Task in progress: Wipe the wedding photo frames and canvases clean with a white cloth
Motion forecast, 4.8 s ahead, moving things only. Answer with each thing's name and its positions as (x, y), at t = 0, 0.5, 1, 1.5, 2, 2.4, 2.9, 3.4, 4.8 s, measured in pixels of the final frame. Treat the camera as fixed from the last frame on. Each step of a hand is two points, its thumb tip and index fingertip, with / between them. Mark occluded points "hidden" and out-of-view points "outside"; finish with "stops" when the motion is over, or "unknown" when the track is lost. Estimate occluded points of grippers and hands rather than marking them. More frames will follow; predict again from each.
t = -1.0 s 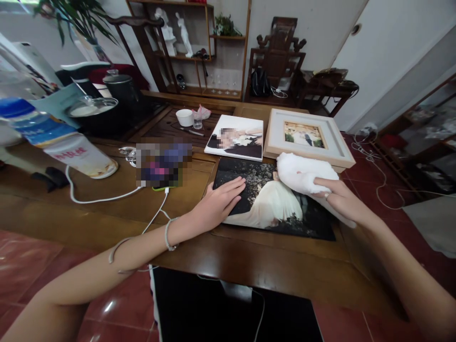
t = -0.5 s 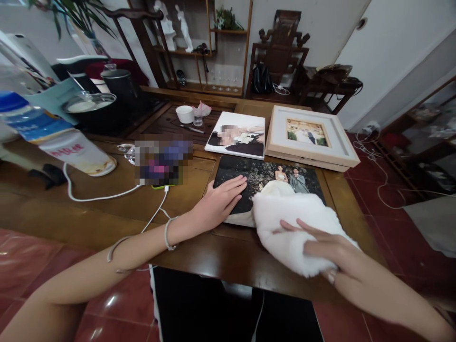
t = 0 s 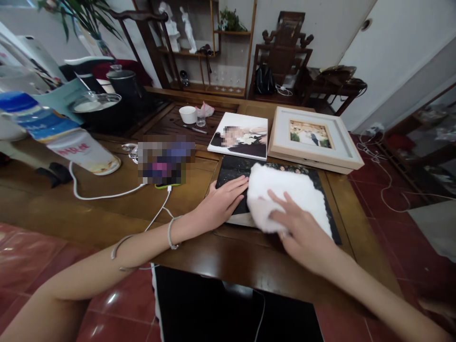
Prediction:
white fluffy cloth: (286, 198) (282, 173) (286, 222) (280, 182) (300, 195) (254, 160) (307, 174) (319, 218) (289, 231)
left hand: (240, 196)/(252, 185) (241, 196)/(252, 184) (241, 196)/(254, 185) (237, 181)/(245, 164) (247, 201)/(254, 184) (247, 201)/(253, 187) (245, 198)/(252, 184) stops
right hand: (288, 234)/(267, 228) (283, 195)/(269, 197) (291, 261)/(271, 258) (279, 210)/(260, 204) (315, 226)/(307, 230) (257, 176)/(248, 178) (315, 193)/(313, 198) (348, 252)/(332, 252) (308, 277)/(281, 277)

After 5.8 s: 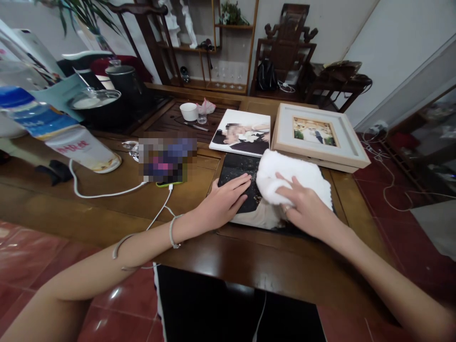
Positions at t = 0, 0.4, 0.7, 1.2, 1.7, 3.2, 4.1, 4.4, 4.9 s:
white fluffy cloth: (292, 180) (286, 207) (297, 197) (263, 209) (300, 181) (320, 210) (303, 181) (298, 171) (287, 186)
left hand: (244, 196)/(255, 182) (242, 195)/(257, 182) (244, 196)/(255, 182) (236, 174)/(243, 154) (246, 199)/(257, 186) stops
right hand: (289, 205)/(272, 202) (283, 245)/(261, 238) (301, 232)/(281, 227) (274, 249)/(249, 249) (306, 200)/(300, 206) (343, 239)/(331, 241) unknown

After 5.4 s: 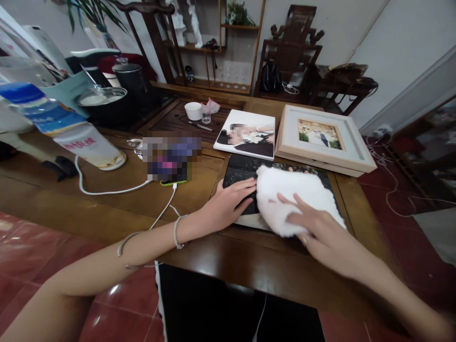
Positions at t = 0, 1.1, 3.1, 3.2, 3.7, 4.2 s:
white fluffy cloth: (295, 199) (287, 226) (321, 179) (320, 177) (308, 220) (261, 201)
left hand: (251, 199)/(262, 190) (252, 191)/(258, 173) (253, 201)/(263, 189) (254, 201)/(262, 189) (253, 201)/(261, 189) (230, 160)/(234, 153)
right hand: (303, 225)/(282, 223) (313, 263)/(289, 264) (331, 194)/(326, 194) (328, 192)/(324, 196) (324, 255)/(313, 260) (269, 237)/(247, 238)

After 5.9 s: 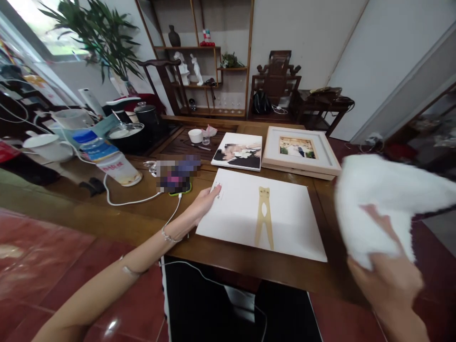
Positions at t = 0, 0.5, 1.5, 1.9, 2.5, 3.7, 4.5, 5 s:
white fluffy cloth: (381, 207) (297, 206) (293, 191) (302, 222) (297, 212) (271, 186) (255, 190) (266, 186)
large wedding photo board with white back and stand: (262, 213) (258, 202) stops
left hand: (225, 184)/(227, 192) (226, 193)/(222, 186) (238, 203)/(246, 189) (231, 194)/(237, 183) (230, 193)/(235, 182) (234, 198)/(237, 183) (227, 188)/(234, 178) (231, 199)/(239, 186)
right hand: (341, 243)/(350, 262) (306, 234)/(284, 231) (300, 213)/(280, 205) (313, 253)/(292, 254) (297, 241)/(276, 233) (271, 210)/(252, 201) (255, 217)/(241, 213) (278, 206)/(262, 208)

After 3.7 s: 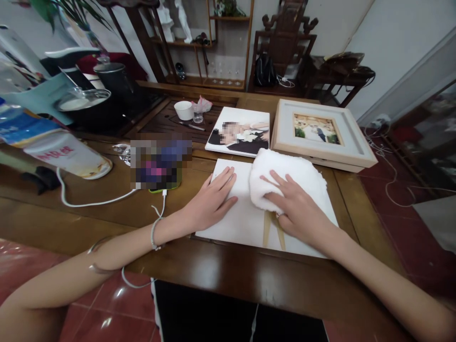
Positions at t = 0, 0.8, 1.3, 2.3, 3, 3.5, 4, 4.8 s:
white fluffy cloth: (286, 182) (265, 187) (283, 186) (336, 232) (324, 202) (317, 185) (323, 218) (288, 187)
left hand: (236, 198)/(240, 177) (228, 186)/(236, 171) (233, 199)/(243, 182) stops
right hand: (285, 214)/(260, 202) (265, 223)/(245, 217) (301, 216)/(278, 217) (357, 278)/(332, 274) unknown

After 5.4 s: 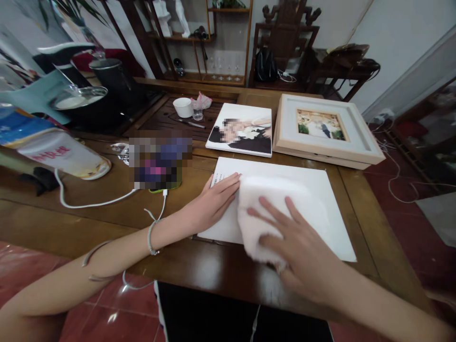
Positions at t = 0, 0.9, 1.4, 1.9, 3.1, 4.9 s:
white fluffy cloth: (278, 215) (277, 174) (278, 244) (251, 219) (327, 191) hidden
left hand: (232, 196)/(247, 183) (233, 196)/(246, 182) (229, 197)/(246, 182) (221, 178)/(234, 159) (236, 201)/(249, 186) (236, 202)/(248, 188)
right hand: (283, 261)/(255, 249) (269, 200)/(254, 190) (266, 303)/(250, 286) (244, 275)/(222, 263) (328, 221)/(318, 220) unknown

